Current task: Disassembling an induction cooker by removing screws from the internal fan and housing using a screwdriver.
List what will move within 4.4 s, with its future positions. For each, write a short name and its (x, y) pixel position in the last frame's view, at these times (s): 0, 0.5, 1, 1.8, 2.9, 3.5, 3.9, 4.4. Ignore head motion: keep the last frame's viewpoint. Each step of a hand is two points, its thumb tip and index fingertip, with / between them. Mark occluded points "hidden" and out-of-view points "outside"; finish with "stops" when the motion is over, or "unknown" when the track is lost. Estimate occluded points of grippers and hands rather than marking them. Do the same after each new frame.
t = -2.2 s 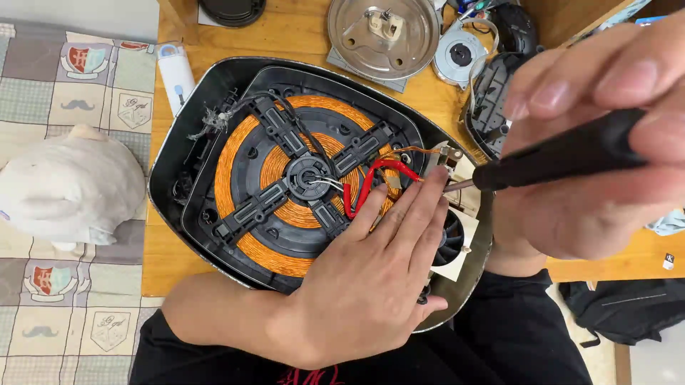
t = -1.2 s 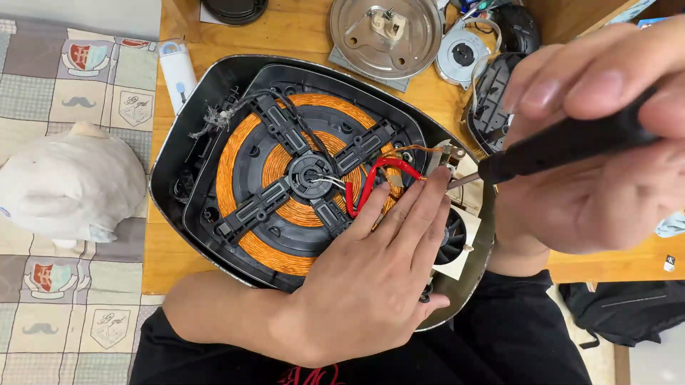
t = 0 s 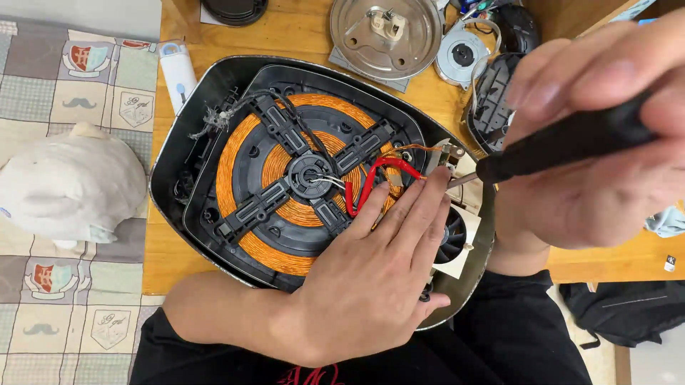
right hand: (680, 154)/(641, 111) (678, 130)/(649, 93) (681, 153)/(640, 115) (674, 149)/(637, 118) (683, 171)/(641, 127) (673, 164)/(643, 124) (671, 162)/(636, 122) outside/(649, 138)

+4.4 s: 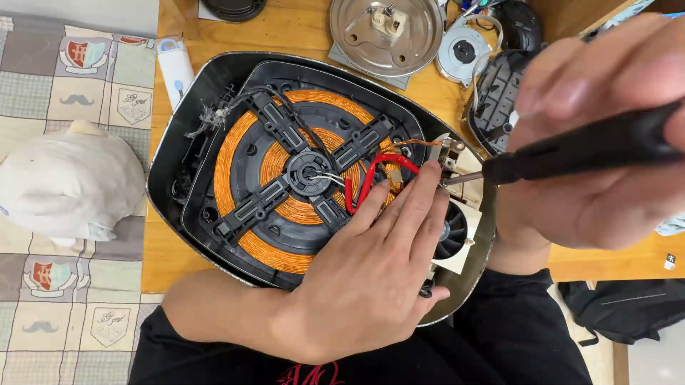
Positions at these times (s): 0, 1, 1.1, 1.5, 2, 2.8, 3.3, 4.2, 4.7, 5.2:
black-handled screwdriver: (561, 153) (560, 162) (556, 158) (556, 161) (562, 170) (563, 173) (563, 172) (554, 163) stops
right hand: outside/(654, 136) outside/(653, 154) (684, 188)/(629, 143) (680, 183)/(619, 144) outside/(625, 129) outside/(638, 163) outside/(665, 158) (675, 179)/(614, 146) outside/(634, 152) (678, 226)/(649, 149)

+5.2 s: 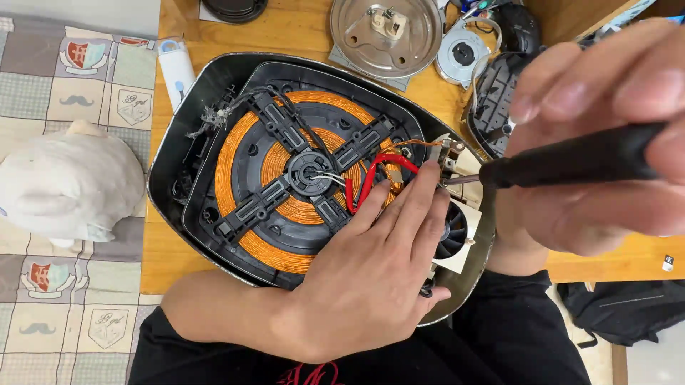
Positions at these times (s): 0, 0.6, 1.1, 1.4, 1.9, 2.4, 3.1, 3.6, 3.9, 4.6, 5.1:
black-handled screwdriver: (554, 164) (561, 166) (563, 172) (563, 172) (566, 168) (560, 173) (560, 176) (562, 175) (563, 176) (569, 180) (562, 185)
right hand: (676, 226)/(647, 149) (682, 201)/(652, 166) (684, 212)/(639, 174) outside/(626, 164) outside/(644, 165) outside/(638, 180) outside/(630, 175) outside/(622, 164) (680, 230)/(653, 186) outside/(672, 194) (683, 228)/(651, 209)

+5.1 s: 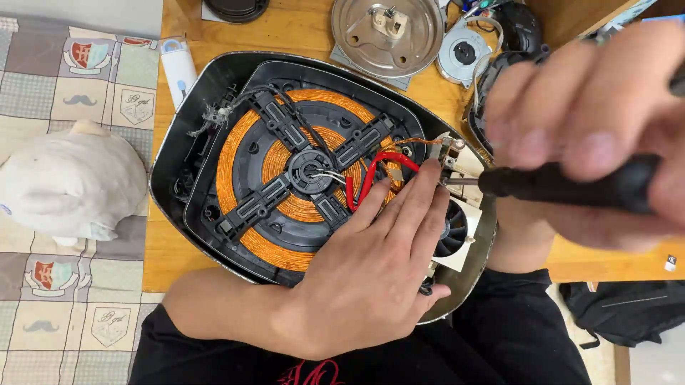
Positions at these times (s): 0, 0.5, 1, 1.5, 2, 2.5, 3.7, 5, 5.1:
black-handled screwdriver: (554, 184) (555, 171) (553, 171) (562, 171) (567, 176) (561, 168) (550, 171) (559, 179) (555, 175)
right hand: (673, 226)/(641, 207) (607, 192)/(679, 193) (660, 206)/(668, 192) (621, 215)/outside (680, 219)/(670, 174) (683, 198)/(625, 154) (656, 203)/(639, 169) (669, 258)/(650, 195) (681, 232)/(652, 185)

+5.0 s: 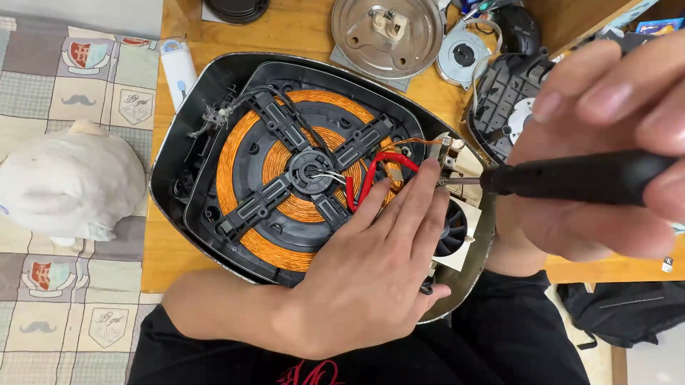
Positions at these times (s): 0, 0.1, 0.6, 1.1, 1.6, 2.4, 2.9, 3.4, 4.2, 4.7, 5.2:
right hand: (665, 254)/(646, 192) (676, 228)/(648, 182) (652, 202)/(607, 172) outside/(644, 198) (669, 272)/(656, 217) (651, 197)/(650, 164) (676, 240)/(641, 183) (670, 206)/(633, 167) (655, 217)/(629, 177) (660, 237)/(650, 204) (672, 242)/(651, 185)

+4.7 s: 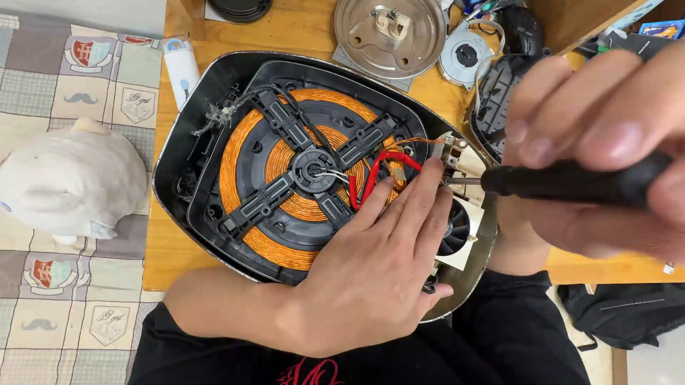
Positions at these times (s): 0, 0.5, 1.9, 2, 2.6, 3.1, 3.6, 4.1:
right hand: (660, 237)/(651, 204) (672, 242)/(651, 185) (677, 194)/(641, 162) outside/(641, 153) (671, 211)/(637, 181) outside/(655, 186) (673, 250)/(667, 202) (663, 205)/(639, 176)

